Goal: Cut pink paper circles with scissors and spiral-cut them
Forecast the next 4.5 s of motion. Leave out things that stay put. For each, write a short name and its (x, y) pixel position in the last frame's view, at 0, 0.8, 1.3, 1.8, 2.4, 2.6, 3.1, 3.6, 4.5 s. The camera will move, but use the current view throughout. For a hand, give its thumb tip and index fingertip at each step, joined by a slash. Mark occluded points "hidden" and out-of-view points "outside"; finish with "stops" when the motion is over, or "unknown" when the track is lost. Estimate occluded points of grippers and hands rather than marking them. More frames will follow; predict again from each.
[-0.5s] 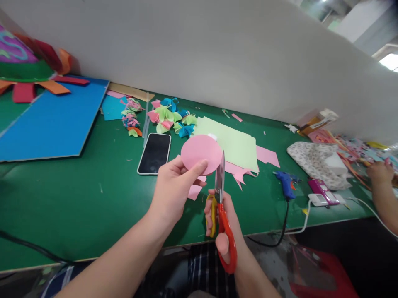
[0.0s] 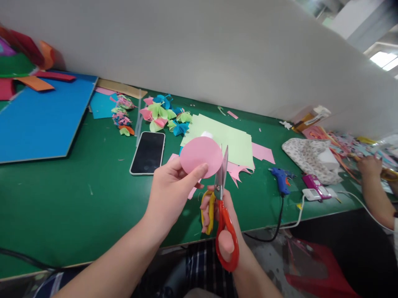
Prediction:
left hand: (210, 164)/(204, 166) (212, 169)/(205, 172) (210, 168)/(202, 171) (208, 171)/(202, 167) (206, 166)/(201, 162) (206, 166)/(201, 160) (203, 163)/(199, 157) (202, 162)/(196, 156) (204, 160)/(196, 152)
right hand: (234, 250)/(207, 191) (233, 241)/(209, 190) (232, 242)/(208, 190) (231, 238)/(208, 192) (231, 238)/(208, 194) (233, 239)/(207, 195) (224, 221)/(208, 195) (216, 206)/(208, 196) (228, 253)/(207, 193)

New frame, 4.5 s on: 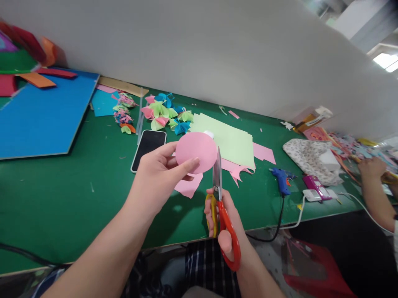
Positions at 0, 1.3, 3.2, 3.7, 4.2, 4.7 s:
pink paper circle: (197, 153) (200, 160) (227, 181) (218, 186) (224, 204) (231, 191)
scissors with red and yellow handles: (220, 204) (222, 203) (260, 202) (281, 219) (290, 214) (264, 199)
left hand: (205, 159)/(197, 150) (207, 170)/(202, 162) (234, 178)/(227, 186) (224, 190)/(222, 169) (233, 208)/(227, 165) (224, 172)/(218, 161)
right hand: (228, 251)/(207, 192) (231, 245)/(210, 192) (243, 201)/(250, 190) (313, 211)/(264, 202) (273, 212)/(272, 195) (243, 199)/(251, 184)

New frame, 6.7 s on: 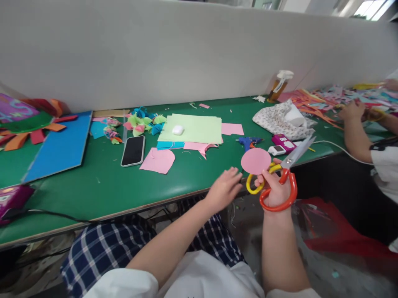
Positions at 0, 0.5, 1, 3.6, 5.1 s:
pink paper circle: hidden hidden (219, 167) (185, 181) (181, 177)
scissors with red and yellow handles: hidden hidden (245, 169) (212, 191) (212, 200)
left hand: (240, 184)/(242, 175) (222, 181)/(219, 170) (224, 167)/(220, 166) (188, 180)/(181, 171) (184, 177)/(177, 163)

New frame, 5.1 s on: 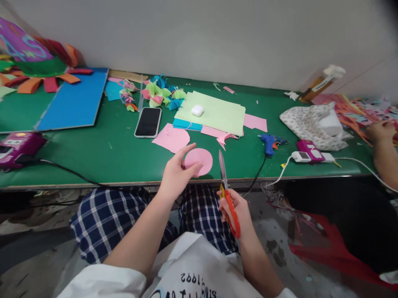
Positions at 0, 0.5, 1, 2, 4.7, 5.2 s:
pink paper circle: (198, 161) (195, 144) (186, 135) (162, 121) (172, 130) (176, 127)
scissors with red and yellow handles: (226, 193) (244, 167) (222, 145) (192, 119) stops
left hand: (203, 162)/(195, 145) (193, 145)/(194, 136) (188, 136)/(189, 132) (146, 112)/(167, 110) (168, 129)/(172, 124) (165, 117)/(168, 116)
right hand: (216, 196)/(217, 195) (230, 175)/(236, 173) (223, 155)/(225, 148) unknown

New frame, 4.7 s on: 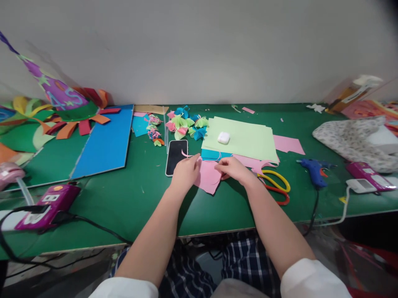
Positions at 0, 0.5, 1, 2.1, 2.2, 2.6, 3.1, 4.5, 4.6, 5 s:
pink paper circle: (213, 171) (215, 165) (217, 161) (216, 162) (216, 162) hidden hidden hidden hidden hidden
scissors with red and yellow handles: (268, 181) (268, 181) (268, 181) (260, 179) (263, 177) (230, 190) hidden (253, 191) stops
irregular pink paper sheet: (206, 175) (211, 173) (186, 149) (183, 146) (186, 146) (197, 143) (215, 150) (216, 152) stops
left hand: (201, 163)/(204, 157) (201, 154)/(199, 150) (185, 150)/(182, 149) (186, 155)/(180, 148) (189, 155)/(183, 148) (200, 155)/(192, 150) (220, 165)/(215, 162) stops

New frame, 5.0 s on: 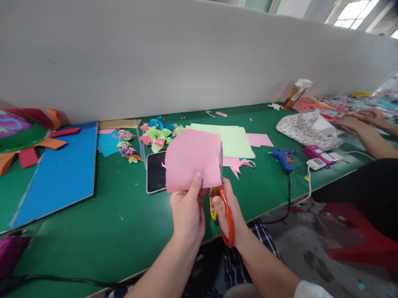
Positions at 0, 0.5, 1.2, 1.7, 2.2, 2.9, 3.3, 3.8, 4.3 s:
irregular pink paper sheet: (193, 161) (193, 159) (189, 155) (186, 155) (183, 156) (191, 162) (188, 160) (183, 158) (178, 156)
left hand: (203, 171)/(196, 166) (202, 170)/(196, 166) (198, 167)/(191, 163) (193, 166)/(189, 165) (188, 167)/(183, 168) (198, 172)/(192, 174) (192, 170)/(182, 171) (183, 168)/(173, 160) (173, 164)/(164, 155)
right hand: (209, 192)/(210, 182) (211, 193)/(210, 182) (213, 196)/(212, 186) (214, 199)/(213, 187) (218, 213)/(210, 184) (224, 202)/(215, 181) (220, 202)/(215, 184) (215, 201)/(215, 186) (214, 210)/(213, 190)

